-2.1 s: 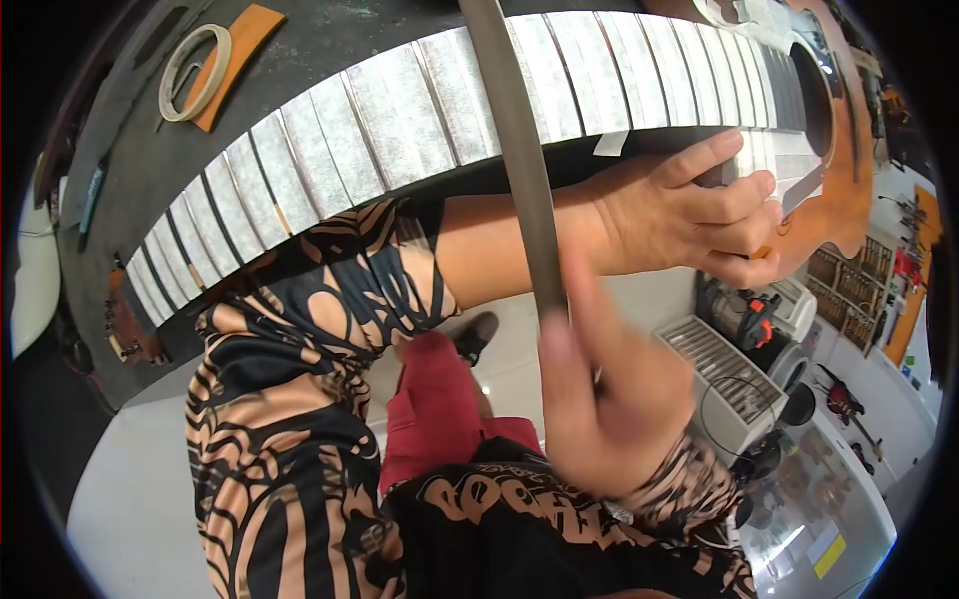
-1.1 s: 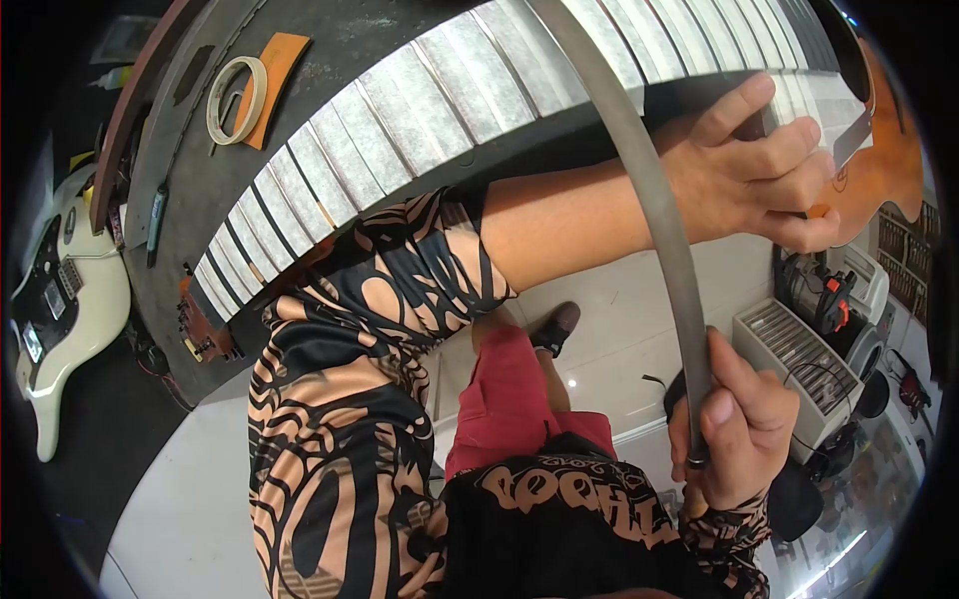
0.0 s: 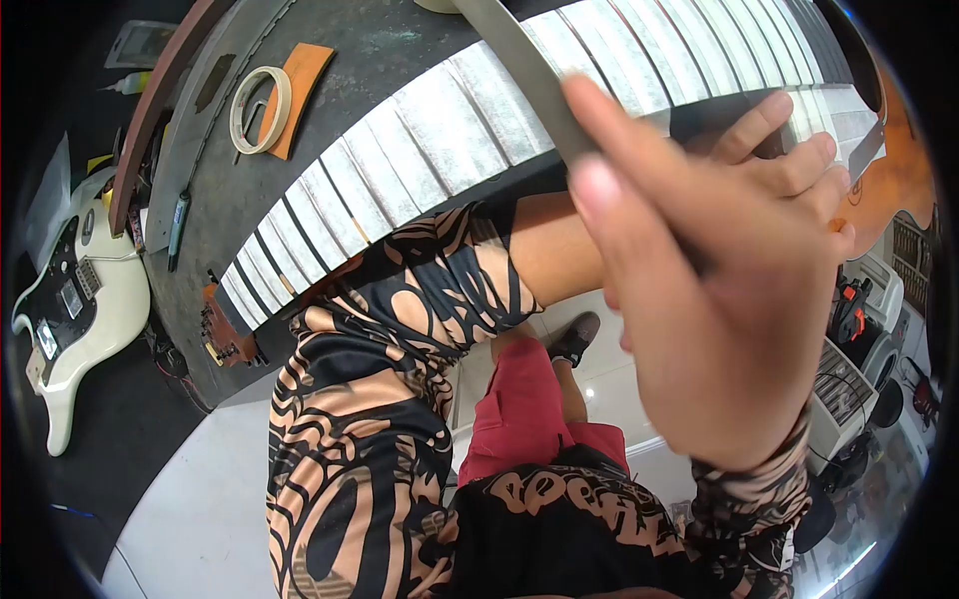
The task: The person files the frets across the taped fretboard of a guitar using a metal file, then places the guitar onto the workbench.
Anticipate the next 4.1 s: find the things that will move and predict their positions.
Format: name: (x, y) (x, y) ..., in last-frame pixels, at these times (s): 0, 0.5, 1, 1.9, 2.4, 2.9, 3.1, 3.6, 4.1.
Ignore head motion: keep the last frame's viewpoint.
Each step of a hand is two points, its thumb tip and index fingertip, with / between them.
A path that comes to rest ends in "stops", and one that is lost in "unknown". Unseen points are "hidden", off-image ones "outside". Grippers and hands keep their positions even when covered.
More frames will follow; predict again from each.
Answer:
long metal file: (551, 105) (605, 227) (601, 160) (634, 167) (631, 150) (616, 154) (650, 226) (642, 232) (662, 151)
acoustic guitar with taped fretboard: (614, 67) (614, 66) (628, 74) (641, 76) (652, 75) (642, 79) (642, 85) (640, 92) (631, 61)
right hand: (602, 240)/(591, 138) (670, 460)/(680, 427) (656, 386)/(648, 326) (659, 415)/(660, 372) (662, 390)/(658, 330) (651, 386)/(652, 320) (653, 448)/(660, 407) (646, 443)/(652, 403) (687, 359)/(693, 285)

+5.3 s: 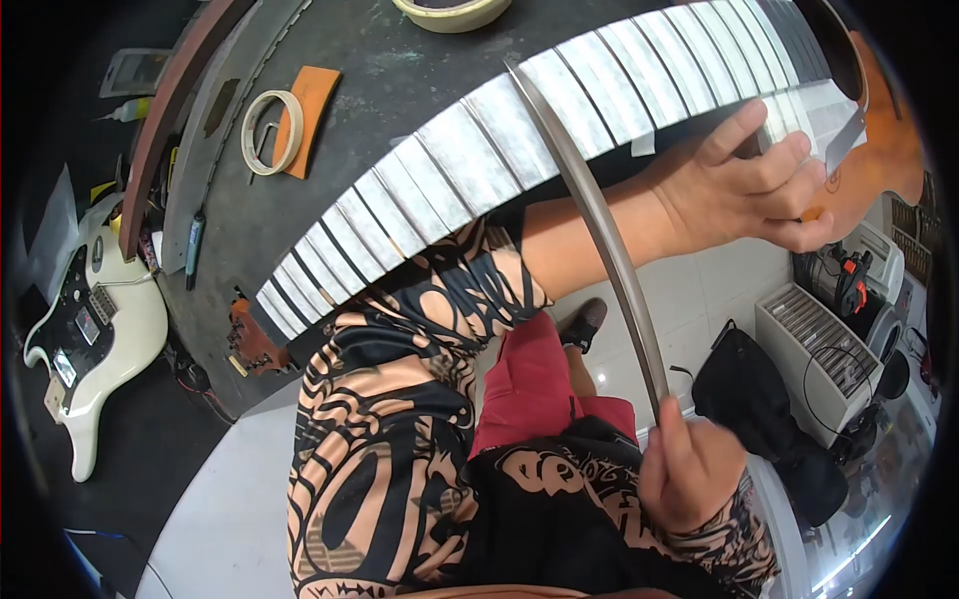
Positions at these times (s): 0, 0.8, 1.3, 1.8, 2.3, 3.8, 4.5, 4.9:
long metal file: (599, 222) (577, 130) (593, 141) (590, 133) (580, 113) (626, 164) (530, 46) (613, 225)
acoustic guitar with taped fretboard: (611, 93) (636, 132) (649, 146) (651, 147) (649, 128) (645, 108) (631, 110) (628, 115)
left hand: (775, 186)/(812, 215) (791, 202)/(818, 221) (801, 206)/(823, 220) (800, 198)/(823, 217) (789, 190)/(816, 222) (782, 185)/(818, 213) (785, 201)/(820, 217) (793, 204)/(826, 220)
right hand: (659, 427)/(663, 386) (655, 351)/(655, 284) (665, 361)/(660, 292) (663, 350)/(656, 276) (646, 293)/(634, 212) (675, 385)/(677, 335) (607, 190)/(572, 98) (676, 433)/(687, 401)

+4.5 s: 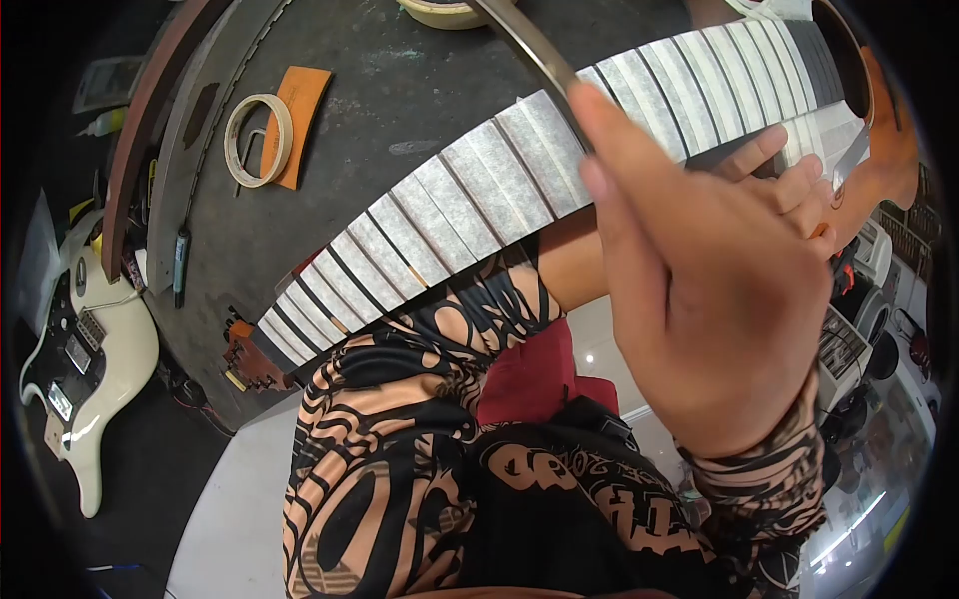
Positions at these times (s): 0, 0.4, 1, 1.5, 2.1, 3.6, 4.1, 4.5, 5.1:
long metal file: (548, 63) (613, 232) (575, 117) (622, 241) (682, 152) (690, 145) (647, 269) (625, 273) (684, 191)
acoustic guitar with taped fretboard: (629, 112) (625, 116) (638, 133) (640, 132) (647, 127) (654, 105) (610, 88) (615, 101) (611, 104)
right hand: (623, 219)/(594, 125) (676, 431)/(688, 406) (670, 327)/(663, 253) (678, 440)/(685, 413) (706, 375)/(716, 324) (695, 357)/(709, 298) (661, 463)/(670, 436) (662, 459)/(670, 432) (704, 414)/(719, 378)

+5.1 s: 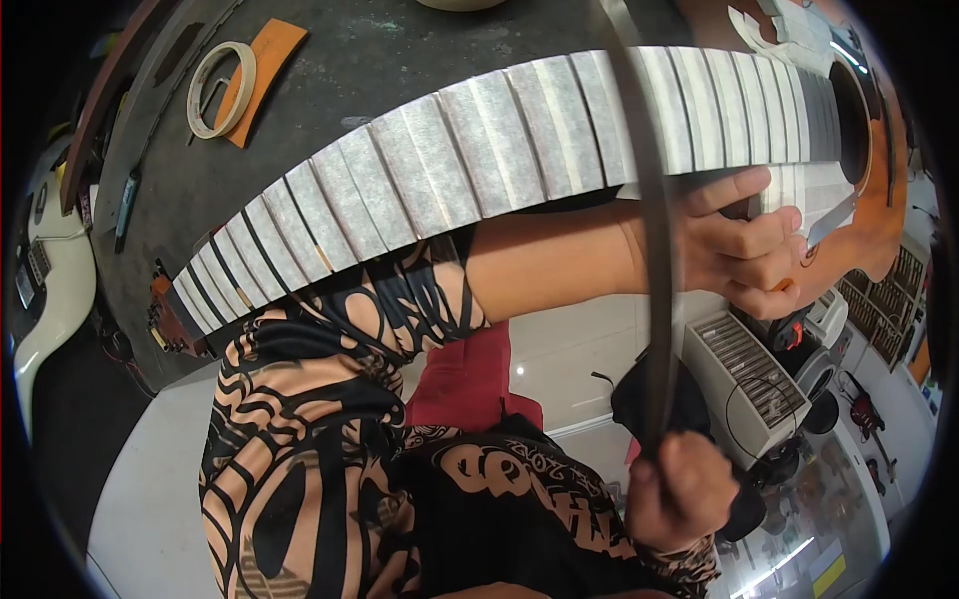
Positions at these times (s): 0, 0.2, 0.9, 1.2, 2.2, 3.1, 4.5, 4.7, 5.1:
long metal file: (658, 225) (620, 294) (628, 166) (637, 286) (618, 140) (611, 270) (642, 221) (619, 140) (626, 186)
acoustic guitar with taped fretboard: (599, 120) (607, 110) (620, 125) (625, 131) (625, 95) (596, 73) (629, 109) (629, 100) (628, 90)
left hand: (753, 251)/(782, 281) (754, 250)/(781, 278) (754, 249)/(788, 285) (755, 255)/(788, 282) (740, 283)/(790, 299) (743, 226)/(770, 276) (751, 245)/(785, 283) (746, 234)/(787, 286) (749, 234)/(786, 282)
right hand: (637, 457)/(659, 427) (616, 478)/(633, 462) (642, 381)/(654, 326) (626, 450)/(635, 435) (642, 312)/(645, 238) (603, 468)/(617, 453) (621, 434)/(628, 411) (629, 362)/(640, 297) (628, 392)/(642, 345)

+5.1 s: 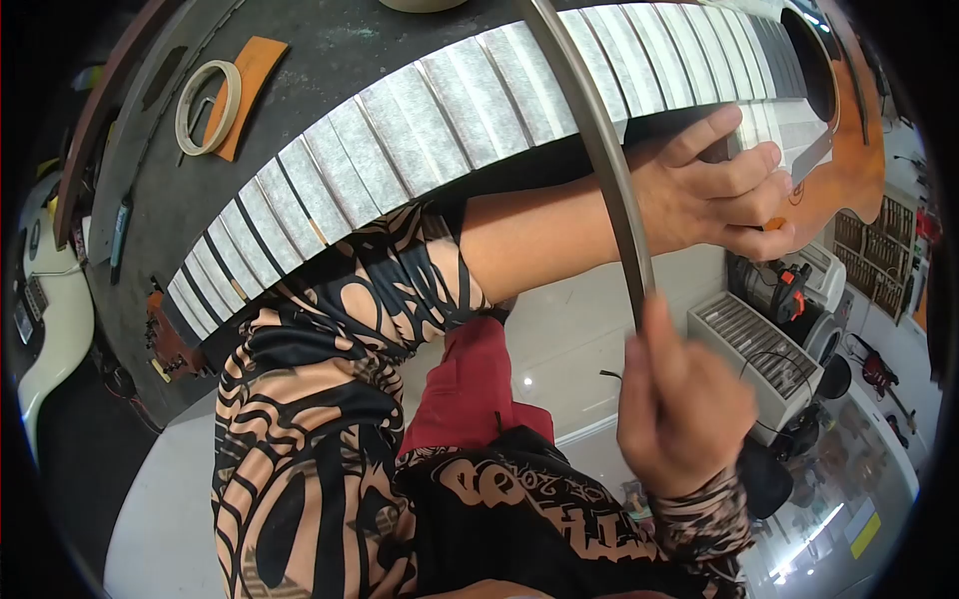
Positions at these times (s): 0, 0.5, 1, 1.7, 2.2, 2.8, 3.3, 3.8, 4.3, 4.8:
long metal file: (602, 147) (611, 230) (619, 265) (608, 147) (691, 177) (593, 226) (561, 101) (617, 221) (599, 118) (616, 230)
acoustic guitar with taped fretboard: (593, 69) (582, 78) (581, 88) (601, 103) (579, 69) (562, 51) (572, 60) (583, 72) (580, 72) (569, 51)
left hand: (733, 189)/(777, 225) (736, 196)/(778, 228) (733, 193)/(776, 225) (741, 201)/(783, 228) (733, 193)/(769, 225) (718, 181)/(757, 220) (726, 195)/(762, 221) (729, 190)/(768, 221) (736, 197)/(772, 219) (722, 176)/(759, 215)
right hand: (639, 355)/(645, 295) (639, 422)/(649, 394) (629, 432)/(641, 406) (643, 373)/(647, 318) (671, 372)/(697, 319) (609, 438)/(619, 415) (608, 278)/(598, 202) (619, 416)/(628, 392) (662, 284)/(659, 204) (629, 440)/(643, 417)

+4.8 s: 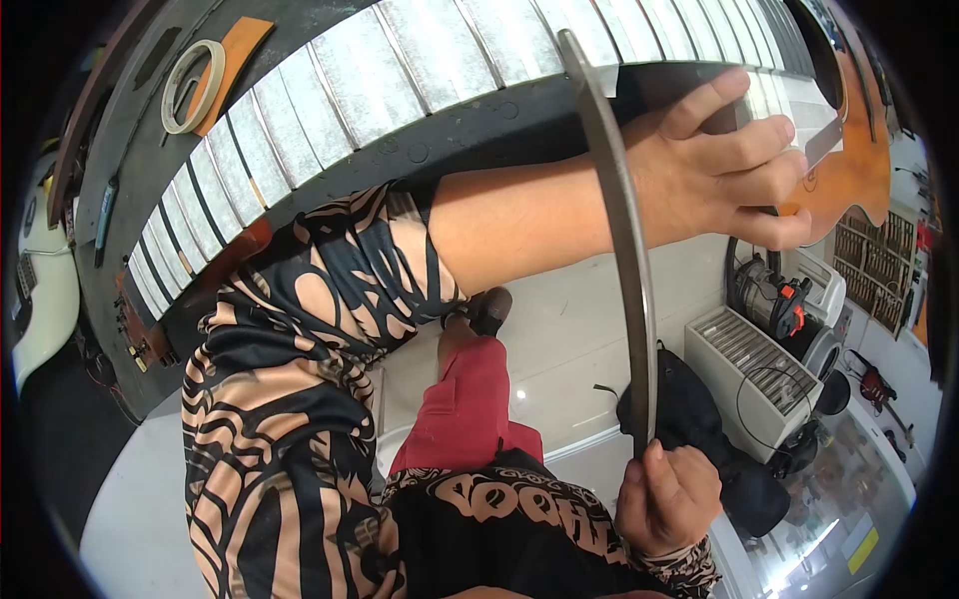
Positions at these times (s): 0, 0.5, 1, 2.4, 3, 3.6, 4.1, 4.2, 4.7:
long metal file: (625, 228) (620, 201) (600, 107) (627, 164) (570, 120) (599, 288) (571, 165) (589, 266) (614, 38)
acoustic guitar with taped fretboard: (577, 33) (587, 34) (594, 41) (606, 101) (575, 110) (578, 119) (570, 108) (570, 112) (586, 115)
left hand: (739, 173)/(781, 215) (742, 177)/(788, 220) (748, 198)/(786, 221) (765, 215)/(812, 231) (763, 215)/(806, 233) (768, 216)/(806, 235) (763, 215)/(806, 232) (763, 215)/(803, 232) (762, 225)/(804, 241)
right hand: (631, 462)/(650, 439) (624, 434)/(640, 408) (641, 335)/(656, 255) (675, 430)/(702, 369) (654, 378)/(662, 302) (629, 474)/(647, 445) (638, 426)/(653, 371) (626, 470)/(640, 440) (714, 228)/(695, 111)

